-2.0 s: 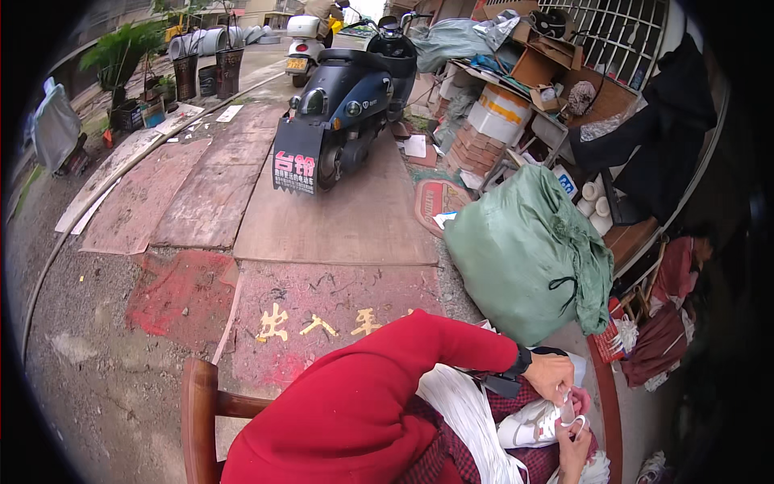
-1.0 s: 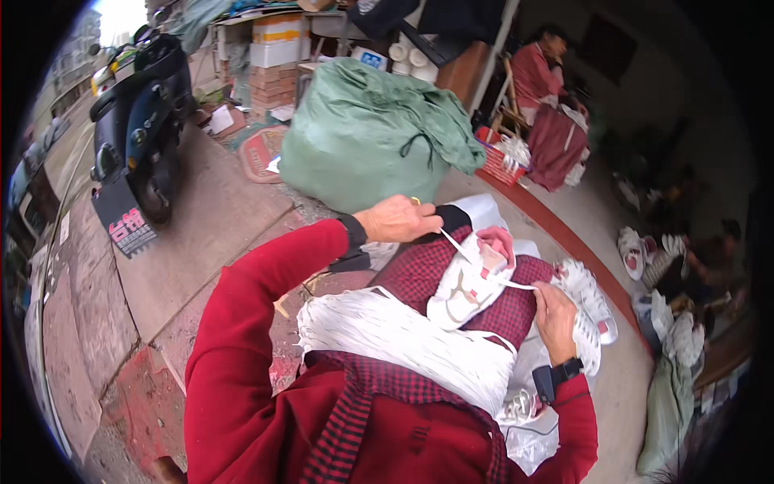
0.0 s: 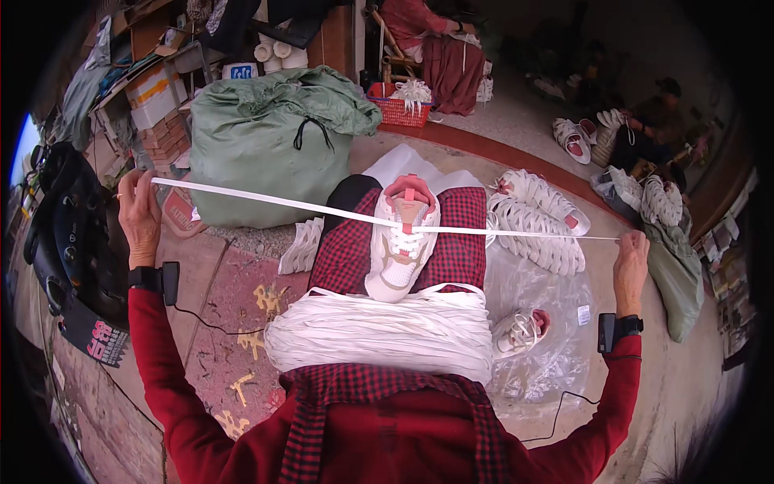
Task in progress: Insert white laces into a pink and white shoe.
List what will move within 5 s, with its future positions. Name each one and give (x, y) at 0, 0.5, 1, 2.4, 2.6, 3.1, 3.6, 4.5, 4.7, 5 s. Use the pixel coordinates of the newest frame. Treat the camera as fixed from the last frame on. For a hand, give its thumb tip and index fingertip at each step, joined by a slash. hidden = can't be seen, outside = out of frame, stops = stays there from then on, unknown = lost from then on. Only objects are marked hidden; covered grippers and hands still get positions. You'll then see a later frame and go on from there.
white shoelace: (404, 229) (404, 237) (404, 238) (387, 235) (388, 235) (389, 236) (409, 229) (421, 238) (412, 228) (408, 224)
left hand: (148, 185)/(147, 172) (358, 196)/(365, 187) (378, 223)/(382, 219) (383, 223)/(386, 208) (372, 225)/(378, 213) (376, 223)/(377, 212) (394, 209)/(393, 205) (409, 225)/(405, 224) (397, 204)/(395, 204) (394, 199)/(392, 197)
right hand: (622, 243)/(621, 236) (453, 226)/(454, 223) (434, 233)/(441, 228) (403, 220)/(405, 208) (401, 223)/(403, 211) (397, 220)/(398, 211) (484, 201)/(475, 202) (428, 228)/(426, 215) (430, 222)/(426, 215) (443, 207)/(430, 197)

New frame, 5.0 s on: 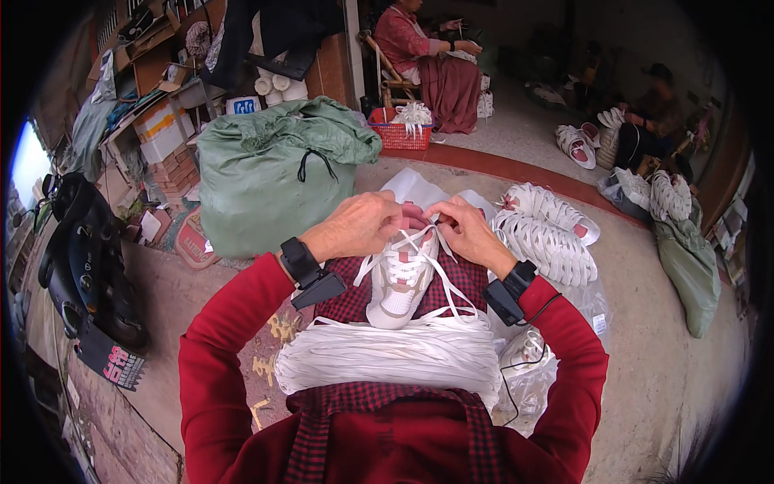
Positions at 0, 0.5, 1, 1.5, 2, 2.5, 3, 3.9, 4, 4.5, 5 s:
white shoelace: (409, 250) (401, 266) (395, 243) (403, 251) (404, 253) (403, 253) (408, 251) (413, 243) (415, 245) (400, 255) (402, 255)
left hand: (393, 226)/(391, 225) (401, 221)/(401, 217) (307, 227)/(308, 226) (339, 232)/(339, 231) (264, 215)/(264, 206) (390, 245)/(379, 235) (379, 237)/(379, 232) (371, 245)/(371, 240) (379, 250)/(381, 238) (369, 260)/(384, 233) (373, 236)/(367, 233)
right hand: (443, 230)/(429, 222) (407, 247)/(402, 234) (435, 232)/(440, 231) (422, 224)/(420, 233) (445, 216)/(437, 226) (430, 244)/(424, 230) (505, 228)/(502, 233) (456, 225)/(464, 244) (457, 223)/(463, 240) (432, 220)/(429, 227) (425, 227)/(422, 233)

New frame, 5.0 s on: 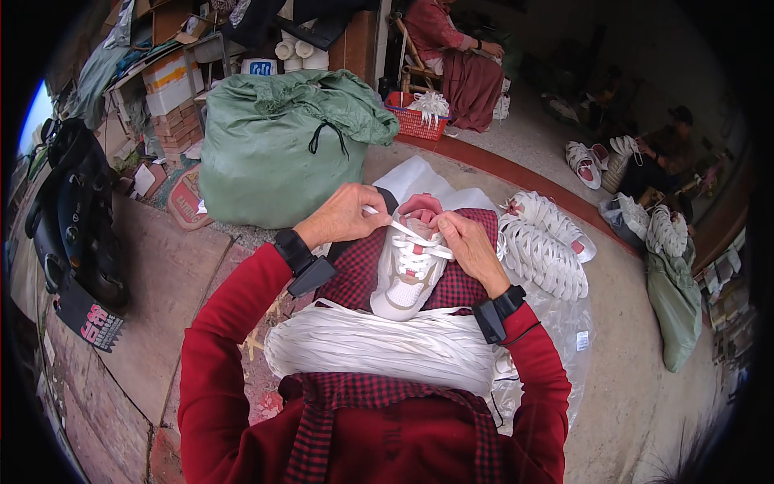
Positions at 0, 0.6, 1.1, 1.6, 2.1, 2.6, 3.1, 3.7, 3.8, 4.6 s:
left hand: (387, 220)/(380, 217) (393, 243)/(396, 229) (382, 248)/(381, 241) (382, 232)/(395, 220) (398, 241)/(400, 223) (389, 228)/(389, 219) (341, 211)/(345, 200) (293, 193)/(295, 186) (291, 193)/(293, 186) (276, 189)/(278, 183)
right hand: (443, 220)/(435, 225) (498, 207)/(486, 199) (449, 250)/(434, 226) (474, 256)/(476, 254) (447, 247)/(443, 235) (456, 239)/(459, 250) (467, 242)/(462, 249) (475, 240)/(468, 220) (459, 247)/(452, 224) (517, 235)/(516, 209)

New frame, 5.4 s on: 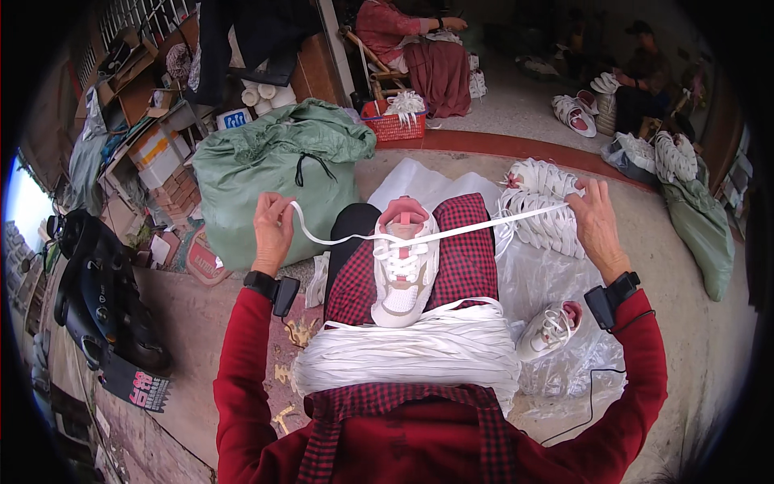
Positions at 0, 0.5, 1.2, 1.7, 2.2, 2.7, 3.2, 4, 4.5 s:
pink and white shoe upper: (404, 263) (406, 269) (399, 274) (393, 273) (368, 278) (381, 283) (381, 285) (389, 279) (379, 269)
white shoelace: (403, 246) (416, 253) (414, 257) (409, 246) (385, 252) (399, 257) (399, 259) (402, 258) (401, 245)
left hand: (290, 207)/(294, 199) (403, 231)/(414, 233) (410, 234)/(421, 233) (385, 204)/(386, 202) (334, 241)/(342, 235) (385, 237)/(384, 235) (380, 239)/(384, 232) (389, 235)/(387, 236) (361, 240)/(361, 221)
right hand: (578, 210)/(572, 199) (434, 238)/(434, 228) (428, 241)/(428, 236) (438, 222)/(433, 226) (468, 214)/(450, 193) (406, 233)/(397, 219) (406, 235)/(398, 222) (403, 235)/(397, 224) (469, 211)/(471, 205)

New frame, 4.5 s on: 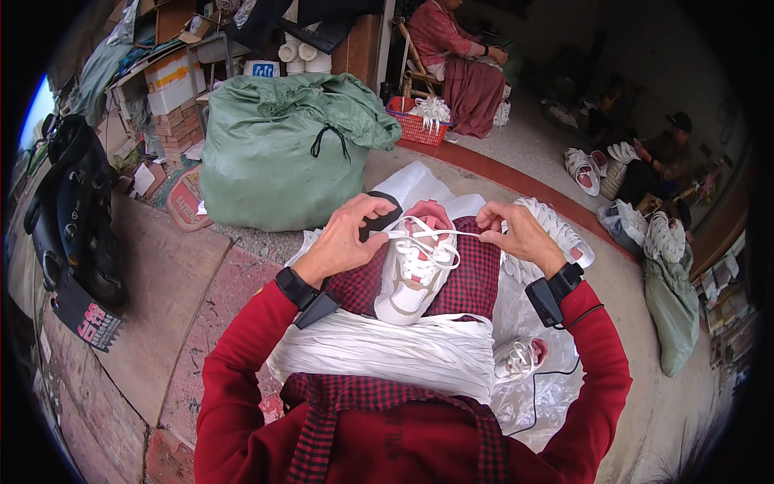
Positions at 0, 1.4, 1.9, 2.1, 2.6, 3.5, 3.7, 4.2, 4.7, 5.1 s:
pink and white shoe upper: (415, 264) (420, 270) (552, 241) (583, 293) (516, 359) (536, 353) stops
white shoelace: (422, 244) (405, 256) (543, 205) (578, 279) (516, 357) (537, 349) stops
white shoelace: hidden hidden (534, 321) (534, 321) (534, 321) (598, 268) (613, 243) (483, 220) (447, 291) (436, 276)
left hand: (382, 229)/(388, 210) outside/(386, 448) (318, 221)/(336, 239) (329, 230)/(340, 247) (394, 236)/(392, 252) (454, 250)/(451, 256) (533, 221)/(530, 178) (356, 223)/(355, 253) (403, 249)/(386, 248) (412, 236)/(395, 234)
right hand: (487, 231)/(489, 226) (421, 252)/(425, 236) (540, 214)/(542, 194) (586, 283)/(593, 264) (529, 358)/(536, 343) (623, 240)/(612, 245) (637, 166)/(619, 174) (702, 186)/(694, 176) (493, 244)/(494, 225) (425, 219)/(424, 221)

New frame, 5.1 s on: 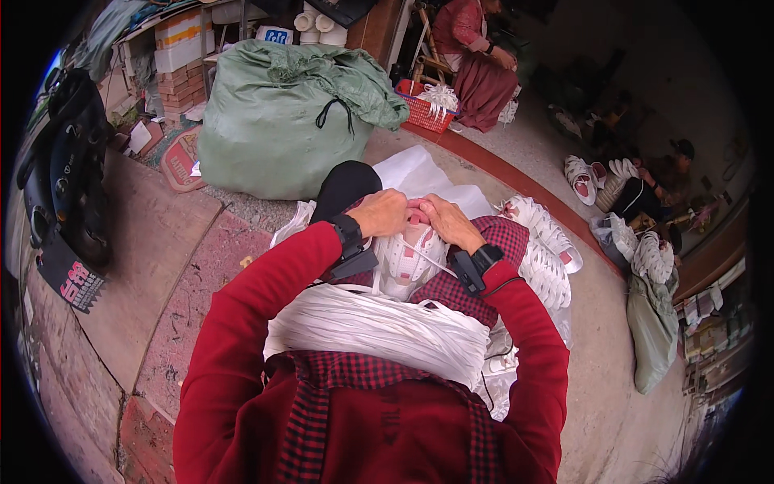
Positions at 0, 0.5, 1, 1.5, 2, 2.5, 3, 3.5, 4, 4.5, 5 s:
pink and white shoe upper: (409, 252) (408, 250) (422, 242) stops
white shoelace: (429, 259) (432, 256) (436, 258) (419, 269) (414, 277) (415, 276) (418, 276) (414, 273) stops
left hand: (408, 216)/(391, 213) (403, 211)/(397, 206) (409, 243)/(419, 244) (409, 273)/(420, 264) (396, 275)/(401, 264) (399, 278)/(405, 267) (404, 278)/(409, 269) (400, 273)/(404, 268) stops
right hand: (423, 201)/(420, 203) (436, 206)/(436, 201) (463, 264)/(461, 280) (420, 280)/(413, 280) (421, 280)/(423, 275) (423, 277)/(424, 276) (423, 279)/(423, 275) (419, 279)/(420, 272) stops

